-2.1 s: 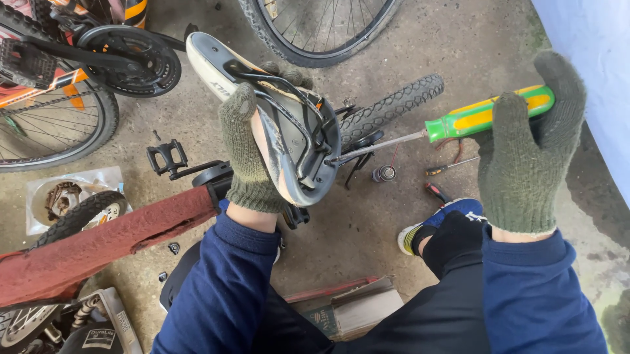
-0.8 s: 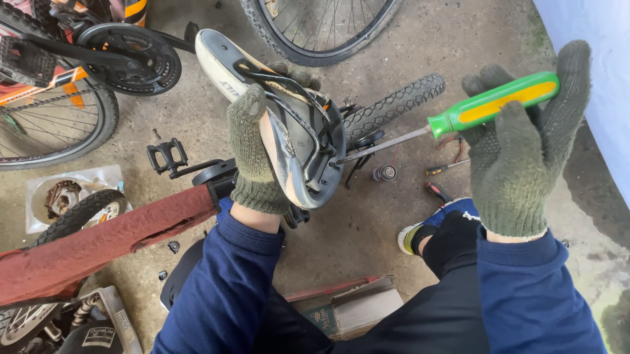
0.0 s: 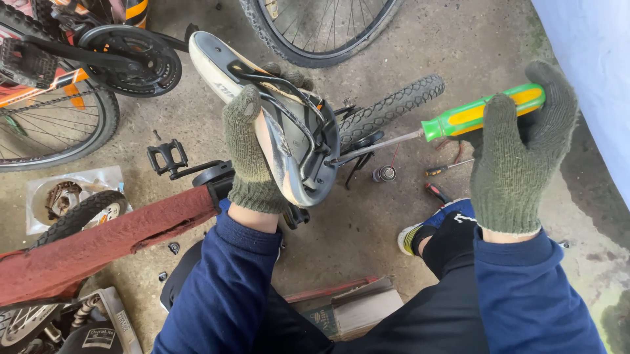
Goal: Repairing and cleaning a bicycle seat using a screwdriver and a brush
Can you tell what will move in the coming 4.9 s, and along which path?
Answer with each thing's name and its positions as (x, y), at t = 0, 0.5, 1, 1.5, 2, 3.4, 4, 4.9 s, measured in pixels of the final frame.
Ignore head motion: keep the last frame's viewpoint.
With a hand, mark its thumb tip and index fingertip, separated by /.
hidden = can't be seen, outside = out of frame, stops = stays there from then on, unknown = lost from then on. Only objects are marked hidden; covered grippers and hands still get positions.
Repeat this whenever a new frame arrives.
right hand: (502, 103)/(536, 67) (506, 102)/(533, 73) (507, 101)/(528, 74) (509, 97)/(525, 78) (508, 101)/(530, 70) (531, 108)/(544, 62) (509, 107)/(550, 55) (505, 110)/(547, 61)

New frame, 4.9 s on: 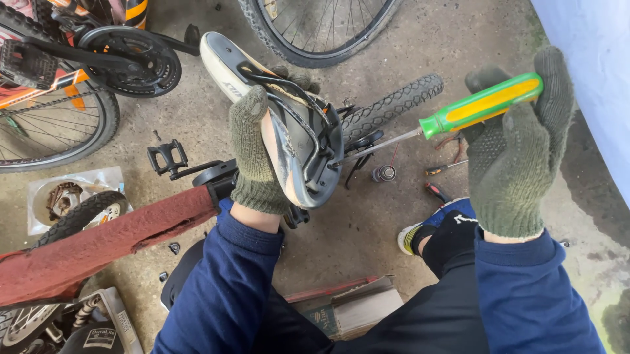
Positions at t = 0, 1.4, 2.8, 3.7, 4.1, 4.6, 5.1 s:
right hand: (505, 110)/(548, 62) (519, 98)/(540, 55) (527, 96)/(531, 64) (518, 96)/(534, 68) (522, 99)/(536, 57) (530, 103)/(538, 58) (527, 106)/(553, 54)

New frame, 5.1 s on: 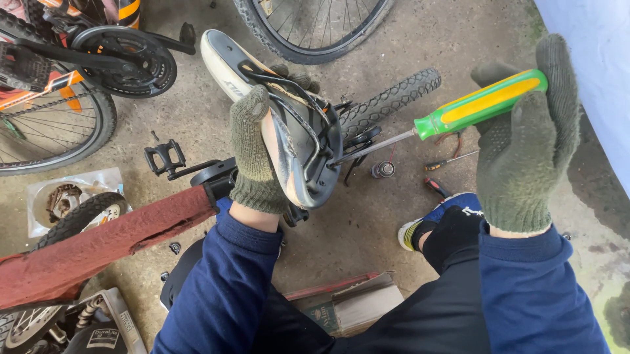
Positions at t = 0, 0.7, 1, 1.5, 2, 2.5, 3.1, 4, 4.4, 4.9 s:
worn bicycle saddle: (282, 122) (277, 122) (269, 120) (274, 120) (280, 120) (271, 119) (273, 120) (272, 117) (270, 115) (265, 115)
green and yellow screwdriver: (437, 122) (435, 123) (429, 121) (434, 120) (439, 128) (427, 128) (432, 130) (431, 121) (424, 125) (422, 128)
left hand: (258, 98)/(284, 72) (244, 96)/(276, 70) (240, 91)/(271, 66) (242, 98)/(272, 70) (245, 101)/(272, 71) (249, 101)/(272, 71) (247, 99)/(275, 69) (250, 97)/(274, 65) (247, 97)/(263, 67) (245, 98)/(267, 64)
right hand: (525, 102)/(551, 48) (514, 96)/(541, 53) (502, 105)/(531, 53) (511, 105)/(534, 50) (513, 104)/(537, 61) (488, 103)/(497, 84) (506, 109)/(533, 69) (501, 107)/(526, 57) (484, 111)/(501, 79) (484, 110)/(493, 97)

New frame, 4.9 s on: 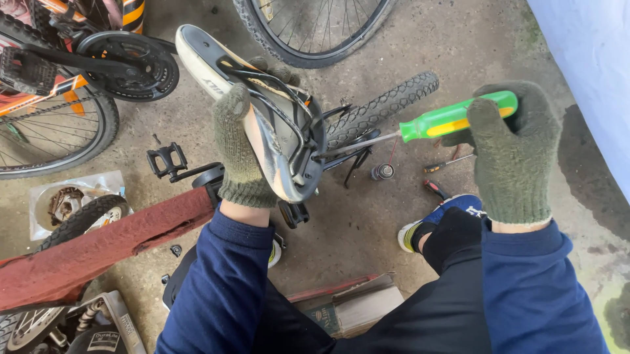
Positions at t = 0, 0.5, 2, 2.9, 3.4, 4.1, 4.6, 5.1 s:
worn bicycle saddle: (262, 116) (262, 112) (244, 111) (252, 109) (250, 108) (266, 112) (258, 110) (259, 113)
green and yellow screwdriver: (417, 128) (417, 135) (359, 194) (358, 204) (360, 194) (355, 206) (366, 191) (366, 198)
left hand: (241, 99)/(263, 66) (233, 98)/(250, 70) (217, 107)/(244, 96) (255, 126)/(253, 80) (238, 99)/(249, 71) (258, 121)/(266, 83) (245, 105)/(262, 73) (256, 108)/(274, 75)
right hand: (477, 110)/(486, 97) (465, 122)/(474, 109) (376, 215)/(373, 187) (368, 215)/(366, 221) (377, 222)/(370, 186) (364, 221)/(359, 207) (385, 219)/(376, 185) (398, 230)/(374, 190)

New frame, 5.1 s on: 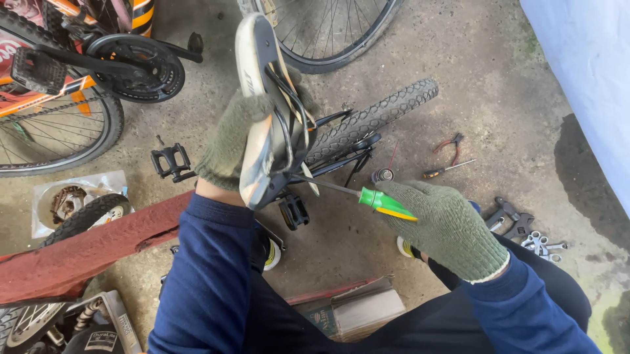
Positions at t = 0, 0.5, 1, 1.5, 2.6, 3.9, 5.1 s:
worn bicycle saddle: (271, 111) (257, 104) (247, 112) (305, 131) (367, 136) (273, 175) (295, 148)
green and yellow screwdriver: (369, 198) (359, 203) (404, 172) (368, 142) (377, 131) (339, 179) (409, 172)
white and green toothbrush: (309, 176) (309, 176) (309, 176) (309, 176) (309, 176) (318, 175) (373, 137)
left hand: (269, 106)/(286, 76) (247, 108)/(253, 69) (216, 83)/(254, 65) (292, 84)/(308, 93) (352, 180)/(356, 143) (295, 202)/(272, 187) (310, 169)/(307, 176)
right hand: (399, 230)/(377, 190) (364, 227)/(365, 195) (397, 190)/(399, 162) (350, 169)/(360, 144) (385, 149)/(384, 123) (316, 190)/(331, 187) (378, 172)/(391, 181)

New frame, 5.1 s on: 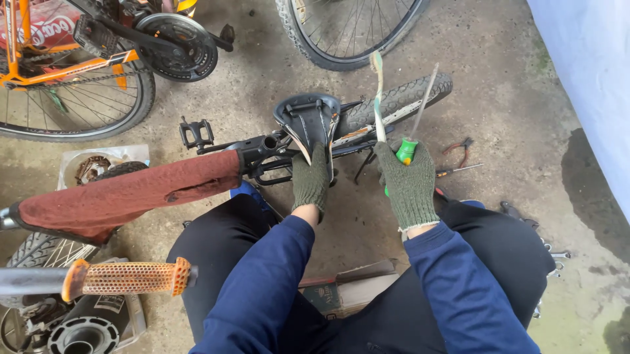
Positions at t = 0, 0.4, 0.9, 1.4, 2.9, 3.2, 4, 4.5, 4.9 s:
worn bicycle saddle: (309, 128) (307, 125) (307, 125) (304, 114) stops
green and yellow screwdriver: (408, 146) (406, 157) (400, 161) (354, 162) (311, 120) (314, 120) (318, 105) stops
white and green toothbrush: (379, 113) (367, 124) (361, 125) (324, 120) (284, 108) (283, 103) (346, 111) (345, 105) (348, 96)
left hand: (321, 145)/(317, 155) (324, 151)/(318, 162) (333, 159)/(305, 162) (336, 135)/(335, 132) (292, 128)/(296, 123) (289, 120)/(298, 120) (345, 135)/(350, 119) (354, 126)/(359, 113) (356, 110)/(360, 98)
right hand: (381, 143)/(392, 153) (376, 158)/(389, 164) (366, 162)/(380, 168) (331, 172)/(340, 169) (308, 150)/(318, 126) (313, 147)/(326, 124) (391, 188)/(393, 182) (368, 224)/(369, 220) (358, 227)/(360, 219)

